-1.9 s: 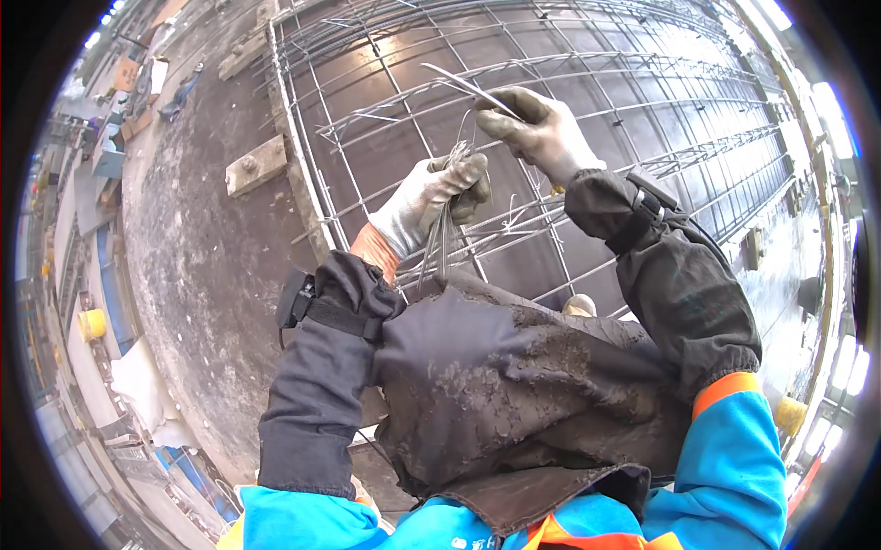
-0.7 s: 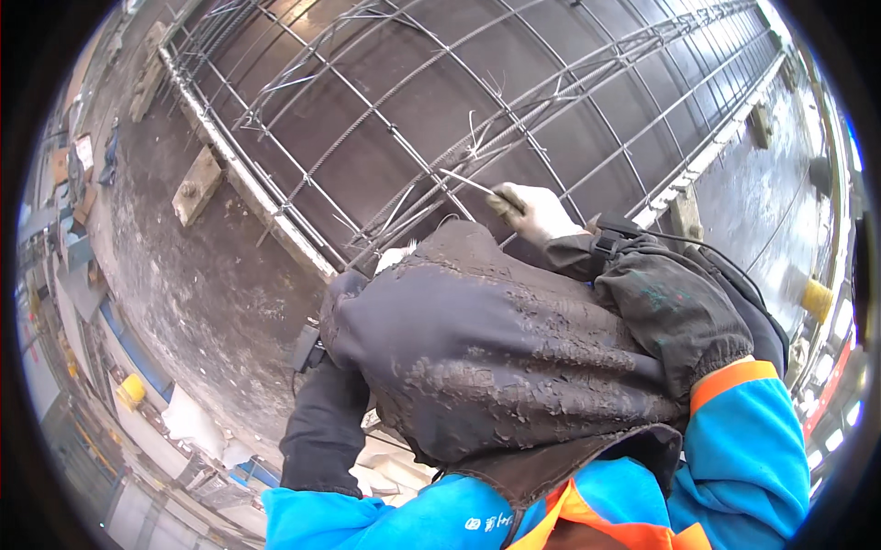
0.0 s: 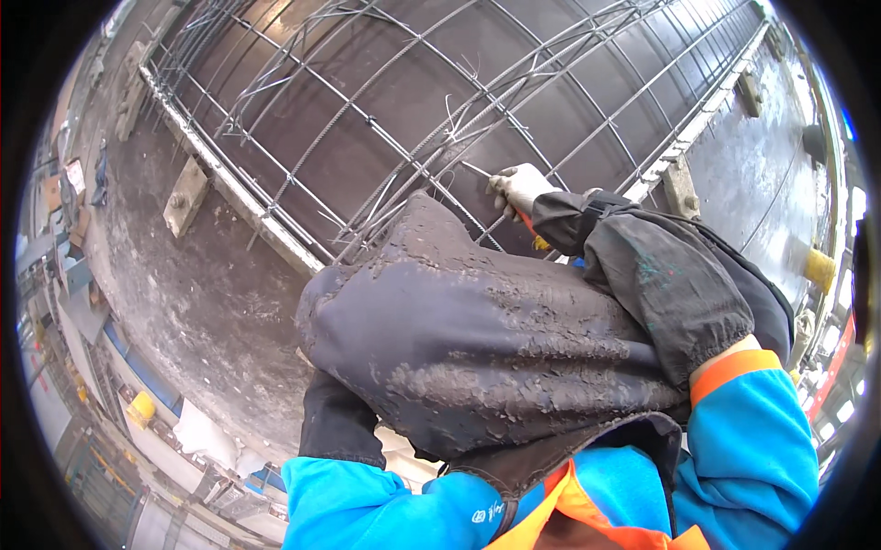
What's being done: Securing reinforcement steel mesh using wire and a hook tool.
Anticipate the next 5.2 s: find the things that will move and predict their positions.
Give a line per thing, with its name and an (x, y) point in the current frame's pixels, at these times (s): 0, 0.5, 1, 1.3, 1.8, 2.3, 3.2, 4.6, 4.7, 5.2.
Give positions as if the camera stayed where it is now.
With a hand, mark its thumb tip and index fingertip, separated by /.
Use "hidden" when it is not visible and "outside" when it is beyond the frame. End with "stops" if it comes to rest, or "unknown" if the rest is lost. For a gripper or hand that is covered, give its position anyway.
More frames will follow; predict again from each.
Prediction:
rebar tying hook with orange handle: (496, 180) (506, 196) (493, 195) (493, 178) (459, 114) (395, 84) (407, 76) (442, 115) (441, 120) (437, 131)
bundle of steel tie wires: hidden hidden hidden (426, 186) (393, 195) (375, 126) (325, 143) (381, 158) (377, 162) (383, 141)
left hand: (389, 287)/(389, 287) (398, 269)/(398, 270) (404, 254)/(404, 255) (408, 240)/(408, 241) (404, 192)/(407, 189) (398, 125)/(392, 120) (353, 132)/(353, 130) (387, 163)/(382, 171) (386, 166)/(381, 174) (389, 150)/(385, 155)
right hand: (496, 180)/(489, 192) (492, 187)/(484, 202) (506, 200)/(503, 201) (515, 189)/(512, 187) (454, 133)/(458, 129) (376, 99)/(390, 110) (395, 83)/(400, 90) (443, 123)/(444, 127) (446, 117)/(449, 127) (442, 132)/(447, 140)

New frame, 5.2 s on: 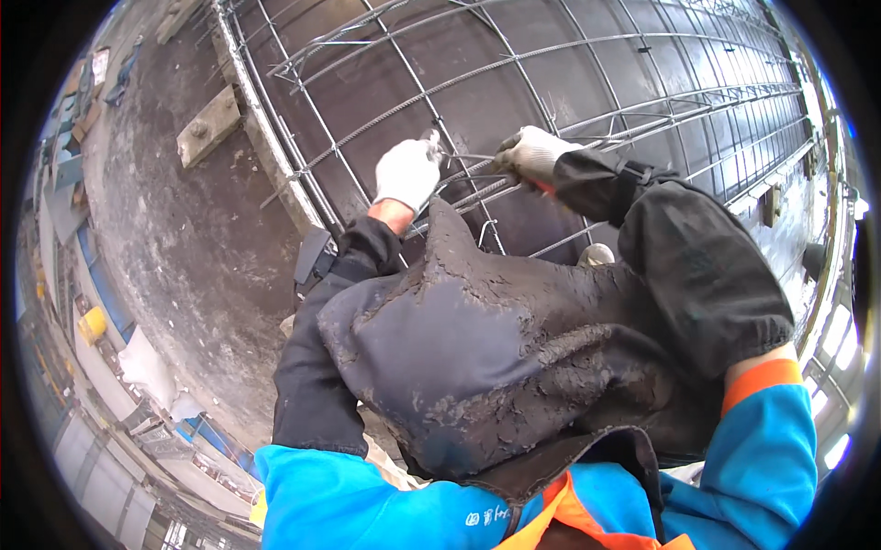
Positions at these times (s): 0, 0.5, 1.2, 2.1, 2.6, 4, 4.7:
rebar tying hook with orange handle: (496, 158) (505, 154) (514, 154) (465, 108) (474, 114) (487, 81) (494, 101)
bundle of steel tie wires: (432, 146) (429, 150) (429, 151) (421, 187) (442, 184) (429, 154) (411, 144)
left hand: (437, 158)/(429, 160) (426, 164)/(419, 166) (434, 155)/(428, 161) (442, 141)/(454, 135) (464, 172)/(475, 159) (461, 150)/(468, 145) (446, 143)/(449, 138)
right hand: (501, 161)/(501, 169) (519, 167)/(518, 162) (531, 159)/(534, 157) (454, 133)/(450, 125) (470, 134)/(470, 132) (491, 102)/(495, 97) (497, 123)/(494, 120)

